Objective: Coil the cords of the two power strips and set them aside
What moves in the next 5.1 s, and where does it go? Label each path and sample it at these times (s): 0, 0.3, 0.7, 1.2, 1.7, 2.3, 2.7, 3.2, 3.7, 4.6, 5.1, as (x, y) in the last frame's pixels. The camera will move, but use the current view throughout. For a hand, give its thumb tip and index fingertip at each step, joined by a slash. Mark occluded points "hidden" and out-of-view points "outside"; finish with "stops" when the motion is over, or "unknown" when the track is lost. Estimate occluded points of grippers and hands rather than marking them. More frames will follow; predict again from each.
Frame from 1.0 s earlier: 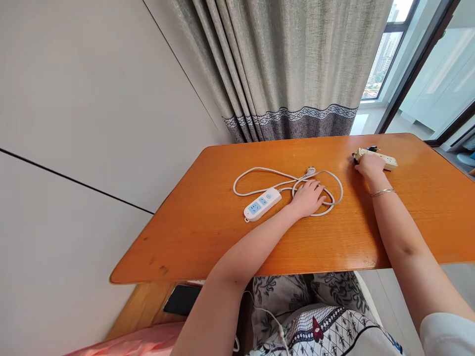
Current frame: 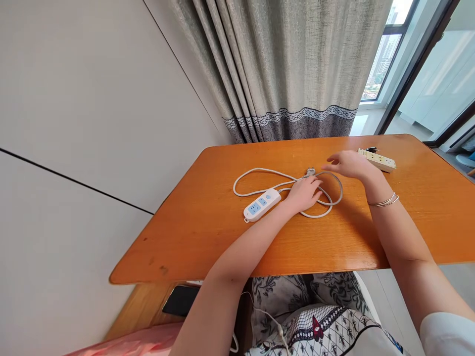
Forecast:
white power strip with blue sockets and white cord: (263, 205) (272, 203) (268, 204) (267, 196) (270, 174) (278, 172) (272, 174) (276, 180) (288, 206) (300, 214) (305, 215)
left hand: (320, 192)/(322, 184) (290, 170)/(293, 170) (291, 191)/(297, 189) (276, 146)/(270, 154) (246, 123)/(247, 132) (251, 125)/(256, 131) (249, 123)/(253, 132) (282, 132)/(274, 140) (307, 158)/(306, 166) (316, 157)/(307, 179) (300, 151)/(304, 167)
right hand: (323, 168)/(327, 164) (318, 168)/(312, 164) (329, 142)/(324, 130) (356, 130)/(348, 135) (299, 172)/(292, 157) (280, 192)/(282, 173) (287, 201)/(286, 165) (286, 207)/(269, 199) (328, 147)/(309, 137) (334, 151)/(323, 157) (321, 151)/(312, 146)

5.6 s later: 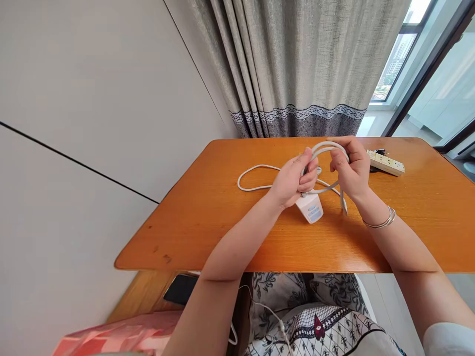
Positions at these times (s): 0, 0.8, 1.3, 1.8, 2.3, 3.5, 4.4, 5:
white power strip with blue sockets and white cord: (310, 207) (297, 192) (295, 189) (281, 174) (279, 187) (298, 215) (280, 175) (281, 182)
left hand: (310, 138)/(306, 168) (265, 121)/(275, 145) (268, 121)/(282, 139) (237, 116)/(264, 136) (281, 125)/(282, 150) (313, 151)/(307, 170) (207, 108)/(237, 133) (268, 132)/(290, 122)
right hand: (333, 147)/(327, 144) (322, 148)/(307, 152) (311, 180)/(309, 158) (302, 205)/(298, 178) (296, 211)/(288, 202) (323, 149)/(316, 158) (305, 171)/(302, 147) (298, 199)/(279, 180)

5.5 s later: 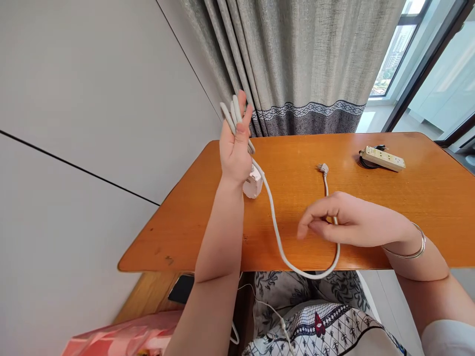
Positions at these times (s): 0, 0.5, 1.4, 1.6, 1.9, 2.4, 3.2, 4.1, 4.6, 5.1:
white power strip with blue sockets and white cord: (253, 183) (257, 181) (285, 205) (286, 207) (289, 211) (293, 208) (290, 204) (259, 179) (271, 197) (286, 210)
left hand: (240, 114)/(247, 100) (249, 119)/(252, 101) (309, 172)/(310, 168) (306, 162)/(304, 164) (304, 154)/(294, 163) (288, 132)/(294, 160) (255, 112)/(283, 141) (219, 115)/(237, 108) (286, 130)/(299, 149) (280, 135)/(294, 169)
right hand: (306, 223)/(295, 235) (273, 253)/(264, 239) (327, 140)/(317, 153) (341, 139)/(311, 148) (327, 143)/(311, 160) (332, 140)/(317, 156) (297, 163)/(295, 167) (303, 199)/(303, 193) (320, 172)/(308, 167) (331, 148)/(307, 158)

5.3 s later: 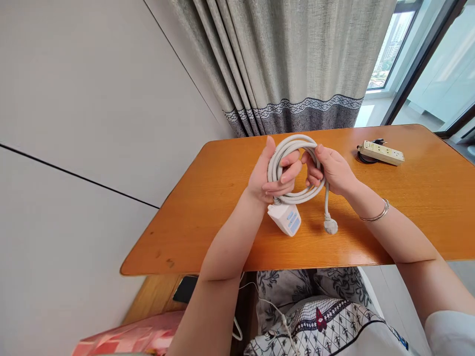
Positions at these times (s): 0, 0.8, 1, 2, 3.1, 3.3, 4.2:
white power strip with blue sockets and white cord: (286, 218) (290, 200) (294, 198) (303, 202) (308, 203) (305, 201) (306, 197)
left hand: (267, 132)/(283, 158) (263, 118)/(277, 148) (262, 124)/(279, 151) (260, 143)/(289, 169) (247, 153)/(287, 179) (250, 144)/(283, 168) (279, 138)/(311, 151)
right hand: (317, 141)/(302, 162) (312, 138)/(301, 149) (314, 137)/(303, 153) (331, 136)/(312, 157) (338, 141)/(311, 153) (330, 142)/(307, 151) (359, 121)/(335, 136)

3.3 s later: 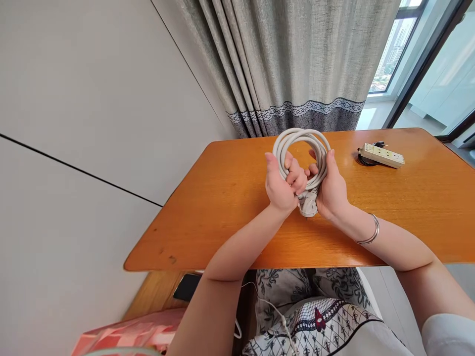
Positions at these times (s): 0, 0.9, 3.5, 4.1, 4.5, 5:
white power strip with blue sockets and white cord: (305, 201) (307, 196) (350, 160) (336, 156) (331, 155) (327, 149)
left hand: (253, 145)/(285, 169) (282, 140)/(312, 152) (325, 166)/(306, 167) (314, 160)/(303, 158) (310, 158)/(301, 159) (307, 155)/(293, 155)
right hand: (331, 144)/(308, 153) (358, 125)/(336, 138) (339, 140)/(331, 151) unknown

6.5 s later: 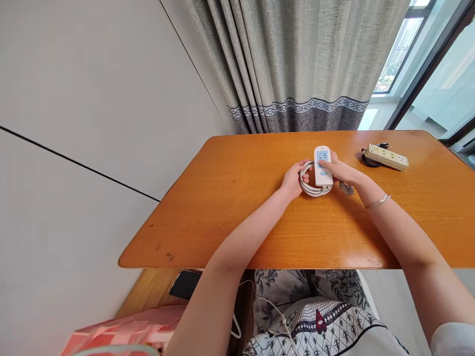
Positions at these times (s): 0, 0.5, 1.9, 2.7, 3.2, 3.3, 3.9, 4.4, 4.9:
white power strip with blue sockets and white cord: (323, 166) (355, 184) (334, 177) (325, 172) stops
left hand: (306, 167)/(308, 160) (344, 209)/(346, 195) (329, 209)/(329, 202) (320, 197)/(318, 195) stops
right hand: (317, 160)/(320, 154) (348, 178)/(346, 171) (346, 198)/(347, 193) (346, 196)/(330, 196) (341, 201)/(336, 197) (340, 201)/(338, 195) (330, 202)/(330, 195) (331, 201)/(322, 192) (333, 198)/(323, 193)

